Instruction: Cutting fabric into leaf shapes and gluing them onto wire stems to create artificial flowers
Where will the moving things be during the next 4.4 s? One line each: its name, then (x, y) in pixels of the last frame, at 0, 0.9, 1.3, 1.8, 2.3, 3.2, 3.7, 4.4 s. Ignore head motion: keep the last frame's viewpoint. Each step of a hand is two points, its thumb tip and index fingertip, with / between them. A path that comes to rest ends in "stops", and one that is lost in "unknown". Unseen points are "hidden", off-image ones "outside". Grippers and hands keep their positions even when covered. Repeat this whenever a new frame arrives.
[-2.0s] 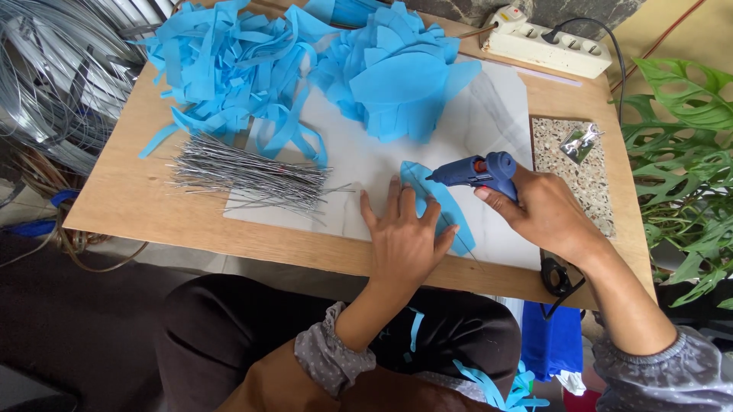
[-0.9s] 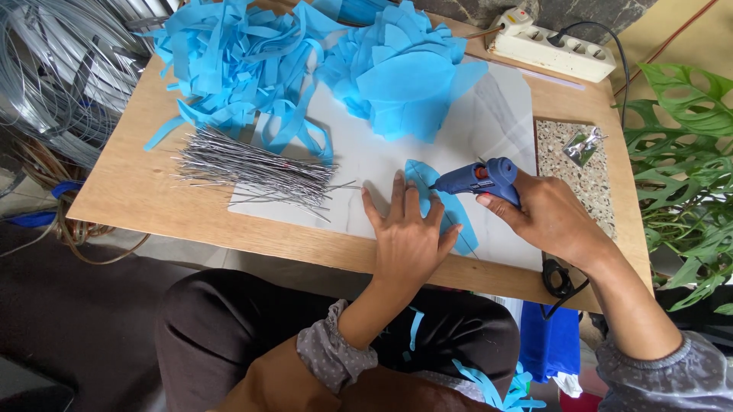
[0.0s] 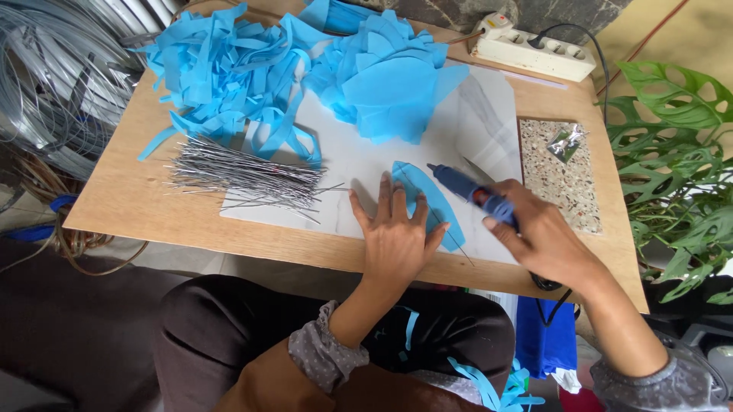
blue hot glue gun: (481, 197) (577, 161) (574, 166) stops
left hand: (447, 223)/(419, 197) (443, 219)/(413, 203) (408, 290)/(390, 316) (336, 318)/(324, 353) (373, 334)/(370, 335) (312, 321)/(314, 314) (299, 301)/(302, 293) (341, 313)/(344, 313)
right hand: (488, 222)/(484, 195) (588, 191)/(600, 158) (517, 334)/(507, 314) (489, 347)/(479, 350) (438, 339)/(433, 340) (431, 186)/(419, 175) (428, 344)/(428, 332) (416, 323)/(407, 322)

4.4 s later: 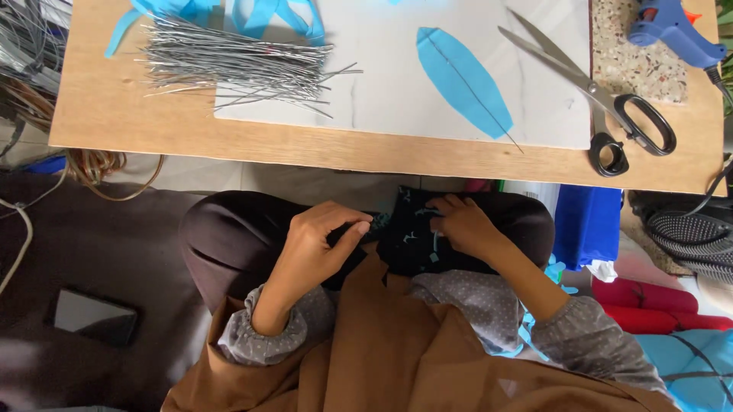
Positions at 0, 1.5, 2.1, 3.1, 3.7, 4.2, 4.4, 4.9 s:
blue fabric leaf with wire stem: (464, 82) (464, 82) (464, 82) (464, 82) (454, 90) (452, 93) (452, 92) (444, 74)
narrow blue fabric strip: (435, 237) (500, 98) (454, 71) (455, 83) (454, 85) (453, 80) (453, 79) (448, 61)
left hand: (363, 223)/(367, 223) (426, 67)/(430, 48) (407, 83)/(413, 54) (413, 90)/(434, 20) (407, 73)/(430, 45) (407, 70)/(431, 50) (408, 70)/(434, 51) (414, 82)/(434, 60)
right hand: (445, 231)/(435, 230) (505, 83)/(515, 68) (442, 37)/(452, 20) (450, 41)/(457, 34) (450, 44)/(449, 35) (460, 63)/(452, 61) (462, 70)/(450, 62) (461, 88)/(440, 73)

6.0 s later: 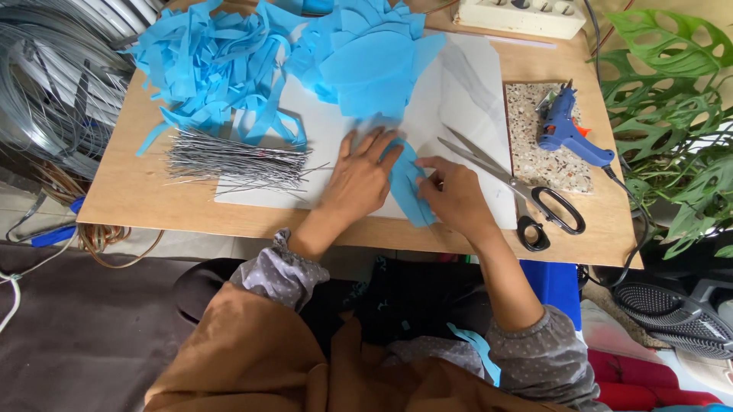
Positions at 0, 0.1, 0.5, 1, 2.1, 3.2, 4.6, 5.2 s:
blue hot glue gun: (565, 128) (565, 128) (565, 128) (561, 121) (480, 164) (472, 156) (479, 165) (482, 166)
narrow blue fabric strip: (410, 181) (410, 180) (410, 176) (416, 174) (412, 132) (418, 134) (420, 142) (418, 135)
left hand: (382, 175)/(399, 148) (389, 176)/(406, 159) (400, 173)/(404, 163) (404, 163)/(404, 163) (398, 140)/(399, 139) (395, 141)/(399, 141) (398, 143)/(394, 153) (397, 143)/(402, 142)
right hand: (428, 182)/(418, 166) (423, 179)/(421, 163) (419, 178)/(420, 155) (593, 160)/(602, 134) (464, 183)/(489, 192) (452, 176)/(483, 184) (456, 184)/(496, 195) (466, 185)/(494, 193)

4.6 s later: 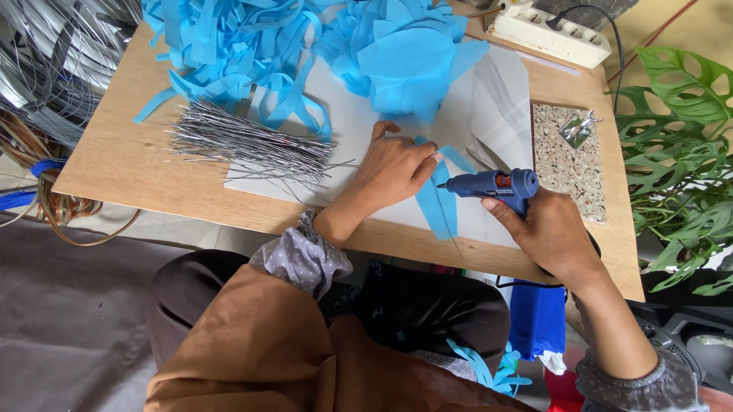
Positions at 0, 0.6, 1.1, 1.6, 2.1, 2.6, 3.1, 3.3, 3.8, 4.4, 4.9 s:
blue hot glue gun: (498, 187) (501, 188) (495, 188) (496, 188) (499, 197) (499, 196) (501, 206) stops
left hand: (432, 155)/(424, 164) (430, 155)/(432, 153) (426, 152)/(432, 144) (427, 152)/(432, 143) (427, 149)/(426, 147) stops
right hand: (489, 207)/(527, 224) (498, 209)/(524, 221) (487, 210)/(518, 220) (490, 209)/(519, 219) (491, 215)/(529, 240) (495, 215)/(527, 236) (497, 225)/(534, 246) (499, 226)/(526, 236) (499, 227)/(518, 225) (496, 227)/(536, 257) (497, 228)/(530, 253)

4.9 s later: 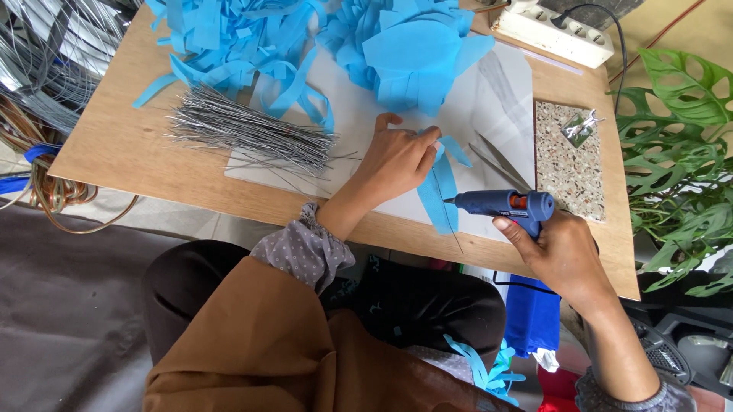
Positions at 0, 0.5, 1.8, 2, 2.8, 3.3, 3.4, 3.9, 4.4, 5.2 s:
blue hot glue gun: (511, 205) (511, 205) (602, 154) (589, 151) stops
narrow blue fabric strip: (455, 149) (455, 148) (452, 157) (449, 159) (458, 176) (449, 182) (447, 182) stops
left hand: (431, 143)/(431, 141) (431, 144)/(431, 141) (435, 149)/(439, 148) (435, 151)/(437, 148) (418, 160)/(436, 159) (417, 164)/(432, 173) (417, 166)/(431, 175) (415, 160)/(435, 170) (421, 198)/(436, 188) (423, 159)/(437, 152)
right hand: (503, 223)/(535, 249) (502, 224)/(534, 251) (605, 182)/(631, 160) (587, 184)/(615, 157) (467, 188)/(466, 202) (463, 194)/(451, 196) (458, 196)/(448, 197) (443, 214)/(440, 208) (446, 219)/(445, 217) (446, 217)/(449, 217)

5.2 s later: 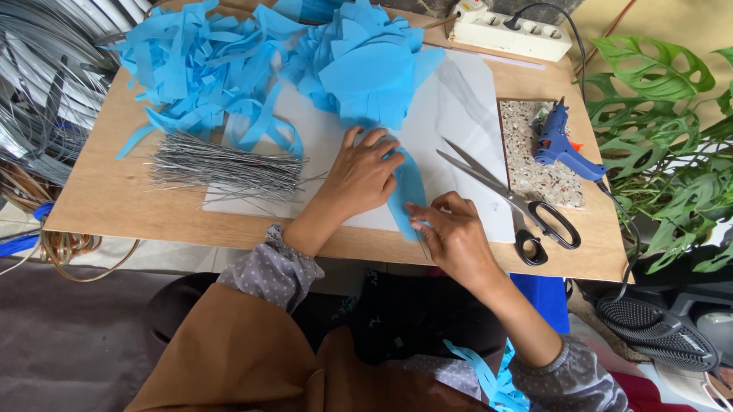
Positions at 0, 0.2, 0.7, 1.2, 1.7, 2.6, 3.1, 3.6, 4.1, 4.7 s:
blue hot glue gun: (559, 143) (559, 143) (559, 143) (559, 143) (559, 143) (559, 143) (559, 143) (543, 149) (645, 140) (620, 145)
blue fabric leaf with wire stem: (407, 192) (407, 192) (399, 181) (399, 182) (396, 175) (398, 180) (404, 188) (388, 190) stops
translucent glue stick: (512, 62) (512, 62) (512, 62) (480, 54) (476, 57) (579, 84) (583, 197) (584, 184) (685, 196) (657, 230)
left hand: (387, 169)/(401, 161) (383, 176)/(403, 161) (404, 217)/(406, 204) (412, 200)/(406, 198) (402, 194)/(398, 191) (404, 205)/(403, 198) (409, 212)/(416, 202) (453, 235)/(491, 217) (582, 213)/(587, 184) (641, 207)/(632, 168)
right hand: (411, 222)/(415, 221) (422, 206)/(417, 211) (416, 204)/(414, 203) (495, 61)/(490, 57) (490, 58)/(495, 58) (608, 101)/(595, 83) (594, 218)/(593, 204) (562, 185)/(574, 169) (649, 192)/(641, 189) (631, 216)/(614, 219)

